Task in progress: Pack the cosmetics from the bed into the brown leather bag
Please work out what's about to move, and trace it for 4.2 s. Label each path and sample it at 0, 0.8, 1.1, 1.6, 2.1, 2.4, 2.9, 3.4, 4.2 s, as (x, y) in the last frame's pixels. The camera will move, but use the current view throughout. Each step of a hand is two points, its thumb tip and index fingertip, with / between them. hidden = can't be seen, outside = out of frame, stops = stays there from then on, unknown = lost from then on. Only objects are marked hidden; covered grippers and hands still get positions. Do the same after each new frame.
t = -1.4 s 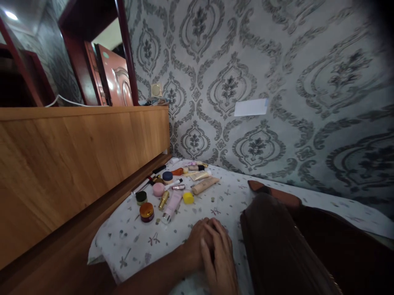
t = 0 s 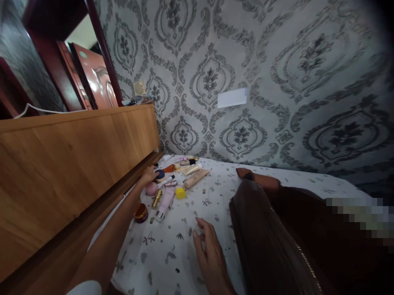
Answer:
dark red jar with amber-gold lid: (141, 213) (141, 213) (141, 213) (141, 213) (141, 213) (141, 213) (141, 211) (146, 209) (186, 220)
left hand: (160, 171)/(158, 169) (156, 181)/(151, 181) (157, 188)/(152, 184) (149, 195)/(148, 188) (139, 180)/(139, 181) (137, 184)/(138, 184) (147, 212)/(148, 202) (151, 214)/(154, 200) (186, 230)/(189, 209)

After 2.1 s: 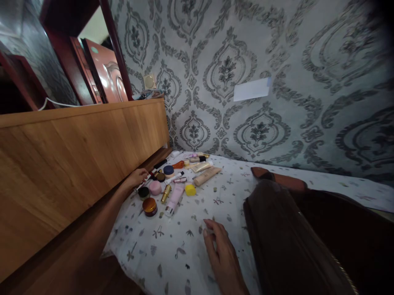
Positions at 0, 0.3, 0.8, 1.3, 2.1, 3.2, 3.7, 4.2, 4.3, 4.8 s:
dark red jar with amber-gold lid: (150, 206) (150, 206) (150, 205) (156, 203) (197, 218) (209, 216) (210, 216) (209, 218) (210, 218) (207, 222)
left hand: (149, 175)/(148, 176) (146, 179)/(148, 179) (157, 207)/(158, 197) (160, 209)/(164, 196) (198, 228)/(201, 207) (208, 205)/(215, 209) (205, 207)/(215, 208) (204, 208)/(212, 207) (204, 207)/(212, 207) (207, 210)/(212, 208)
right hand: (207, 231)/(202, 223) (206, 231)/(202, 224) (206, 231)/(202, 223) (207, 233)/(201, 223) (202, 233)/(206, 213) (206, 225)/(213, 219) (204, 227)/(215, 219) (208, 226)/(217, 219) (208, 226)/(216, 218) (209, 224)/(211, 212)

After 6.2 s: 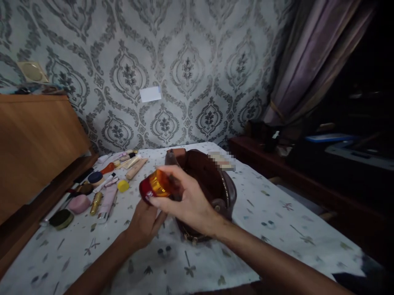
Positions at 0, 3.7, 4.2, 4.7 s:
left hand: (163, 204)/(164, 196) (178, 203)/(189, 189) (180, 203)/(191, 188) (158, 214)/(163, 196)
right hand: (150, 199)/(154, 172) (201, 195)/(197, 197) (220, 231)/(200, 221) (159, 239)/(144, 226)

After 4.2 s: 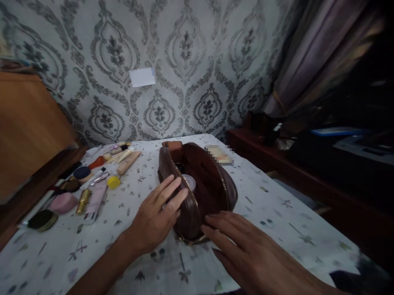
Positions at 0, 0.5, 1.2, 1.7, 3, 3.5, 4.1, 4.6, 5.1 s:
round pink jar: (63, 202) (63, 202) (63, 202) (64, 201) (126, 201) (129, 204) (131, 209) (134, 212) (140, 199)
left hand: (176, 207)/(189, 191) (151, 217)/(156, 198) (92, 199)/(98, 190) (69, 203)/(64, 202) (117, 190)/(130, 203) (126, 209)/(129, 196) (137, 215)/(131, 199) (131, 216)/(131, 198) (155, 204)/(138, 177)
right hand: (222, 242)/(199, 229) (151, 250)/(133, 236) (127, 228)/(122, 211) (129, 225)/(124, 217) (130, 214)/(131, 197) (134, 207)/(132, 200) (130, 219)/(136, 199) (128, 223)/(132, 198) (134, 207)/(137, 190)

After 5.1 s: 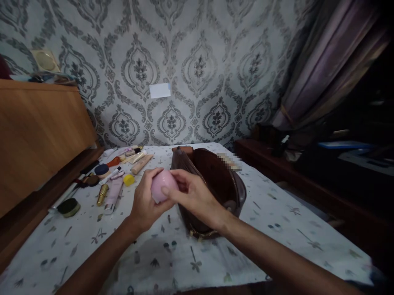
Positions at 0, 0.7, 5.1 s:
round pink jar: (163, 187) (207, 166) hidden
left hand: (175, 193)/(162, 169) (204, 186)/(205, 180) (198, 186)/(205, 183)
right hand: (162, 190)/(161, 179) (204, 166)/(204, 165) (202, 202)/(195, 197)

